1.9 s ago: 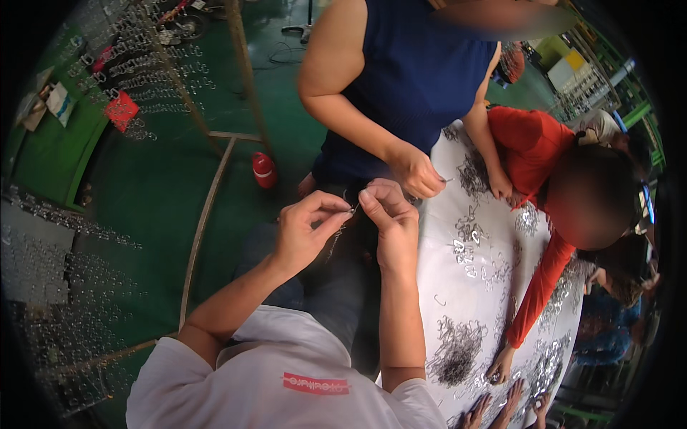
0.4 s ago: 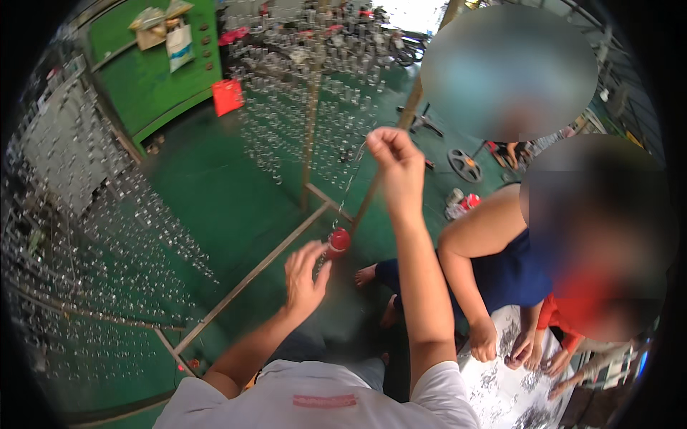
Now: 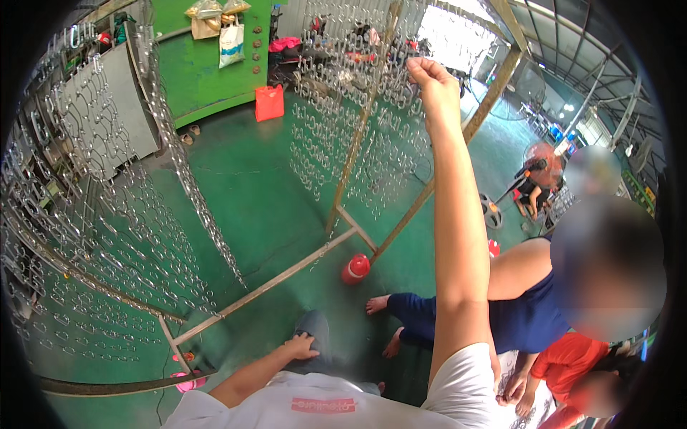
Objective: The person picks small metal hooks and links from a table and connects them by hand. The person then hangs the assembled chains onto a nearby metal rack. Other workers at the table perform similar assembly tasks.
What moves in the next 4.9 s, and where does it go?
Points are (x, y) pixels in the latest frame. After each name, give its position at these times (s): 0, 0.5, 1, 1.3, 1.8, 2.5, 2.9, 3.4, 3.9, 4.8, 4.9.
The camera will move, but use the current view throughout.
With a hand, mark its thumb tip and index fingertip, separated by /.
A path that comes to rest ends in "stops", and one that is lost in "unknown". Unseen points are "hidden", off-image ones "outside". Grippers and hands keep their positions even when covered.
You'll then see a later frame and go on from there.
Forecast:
long chain of metal hooks: (393, 137) (393, 75) (401, 65) (398, 65) hidden hidden hidden hidden hidden hidden hidden
left hand: (318, 353)/(313, 336) (321, 354)/(314, 336) (322, 353)/(314, 335) (322, 353)/(314, 336) (320, 351)/(313, 334) (338, 376)/(342, 365) (337, 376)/(342, 367) (342, 362)/(343, 359) (339, 356)/(342, 354) (291, 247)/(293, 233) (292, 246)/(294, 232)
right hand: (407, 61)/(406, 60) outside outside outside (364, 6)/(372, 5) (414, 393)/(416, 391) (442, 419)/(441, 419) (439, 422)/(438, 422) stops

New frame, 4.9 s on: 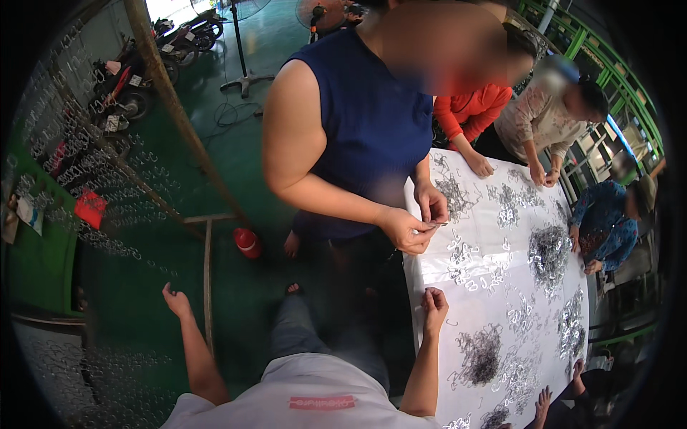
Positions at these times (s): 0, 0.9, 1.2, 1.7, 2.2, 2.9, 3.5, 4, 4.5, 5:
short chain of metal hooks: hidden hidden hidden (152, 255) (180, 267) (350, 318) (407, 327) (410, 343) (414, 339) (395, 343)
left hand: (177, 293)/(167, 282) (167, 259)/(156, 261) (161, 254)/(155, 258) (156, 254)/(155, 258) (183, 266)/(179, 267) (348, 310)/(346, 306) (405, 327)/(409, 321) (479, 300)/(492, 290) (471, 306)/(486, 299) (469, 293)/(478, 283)
right hand: (428, 292)/(426, 291) (442, 281)/(439, 283) (444, 280)/(442, 281) (444, 279)/(442, 282) (435, 284)/(434, 283) (382, 315)/(386, 308) (399, 329)/(405, 326) (408, 345)/(414, 340) (411, 343)/(417, 337) (394, 348)/(399, 343)

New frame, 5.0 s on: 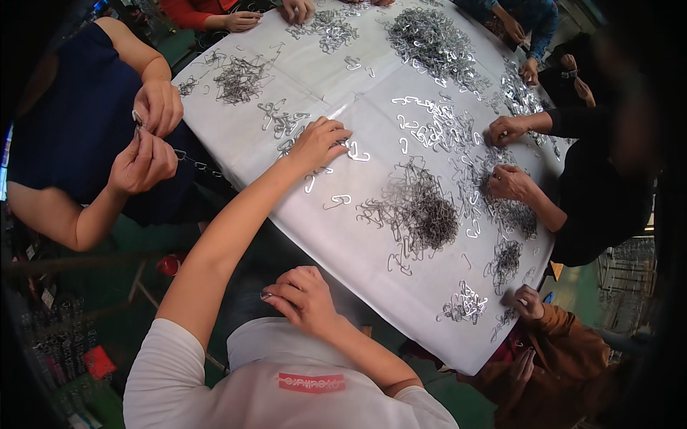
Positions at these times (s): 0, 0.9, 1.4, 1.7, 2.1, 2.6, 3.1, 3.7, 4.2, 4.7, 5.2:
short chain of metal hooks: (265, 295) (277, 288) (278, 276) (281, 265) (264, 276) (271, 268) (265, 259) (261, 268) (273, 270) (269, 265) (282, 270)
flat silver hook: hidden (307, 159) (281, 208) (277, 255) hidden hidden hidden hidden hidden hidden hidden
thin wire hook: hidden hidden hidden hidden hidden hidden hidden hidden hidden (336, 197) (291, 271)
left hand: (346, 153)/(348, 133) (306, 157)/(309, 153) (275, 208)/(275, 201) (270, 259)/(272, 251) (263, 270)/(263, 263) (256, 268)/(258, 262) (254, 268)/(254, 261) (249, 269)/(249, 262) (260, 272)/(261, 265) (266, 269)/(265, 263) (278, 275)/(277, 268)
right hand: (270, 301)/(270, 291) (277, 296)/(281, 291) (278, 277)/(285, 272) (277, 272)/(283, 268) (323, 248)/(334, 231) (408, 216)/(418, 200) (408, 175)/(422, 160) (414, 190)/(442, 189) (364, 205)/(374, 181) (339, 202)/(343, 198) (298, 269)/(297, 268)

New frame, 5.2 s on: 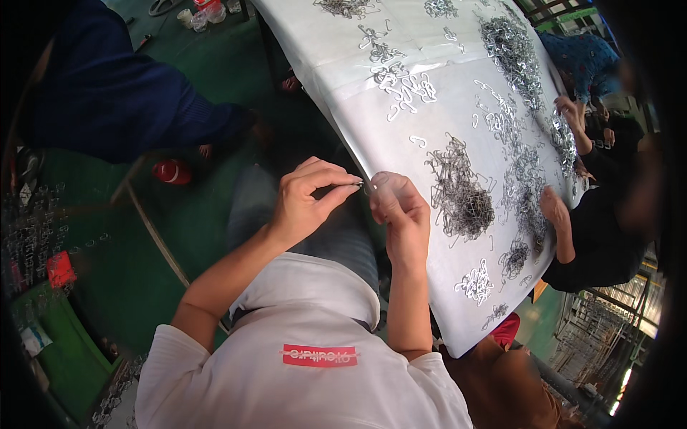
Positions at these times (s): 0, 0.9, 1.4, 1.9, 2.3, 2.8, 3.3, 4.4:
short chain of metal hooks: (357, 183) (385, 202) (375, 207) (378, 208) (382, 194) (369, 187) (368, 194) (378, 197)
flat silver hook: (418, 140) (418, 143) (417, 141) (383, 160) (390, 183) hidden hidden hidden
thin wire hook: hidden hidden hidden hidden hidden (495, 190) (477, 180) hidden
left hand: (349, 188)/(355, 179) (418, 147)/(416, 139) (415, 149)/(414, 139) (388, 156)/(389, 145) (383, 181)/(389, 159) (363, 191)/(370, 181) (360, 196)/(370, 186) (388, 110)/(390, 103)
right hand: (382, 185)/(378, 186) (391, 209)/(393, 206) (382, 213)/(384, 210) (384, 209)/(386, 207) (378, 196)/(382, 193) (495, 185)/(497, 190) (481, 169)/(480, 171) (387, 206)/(393, 206)

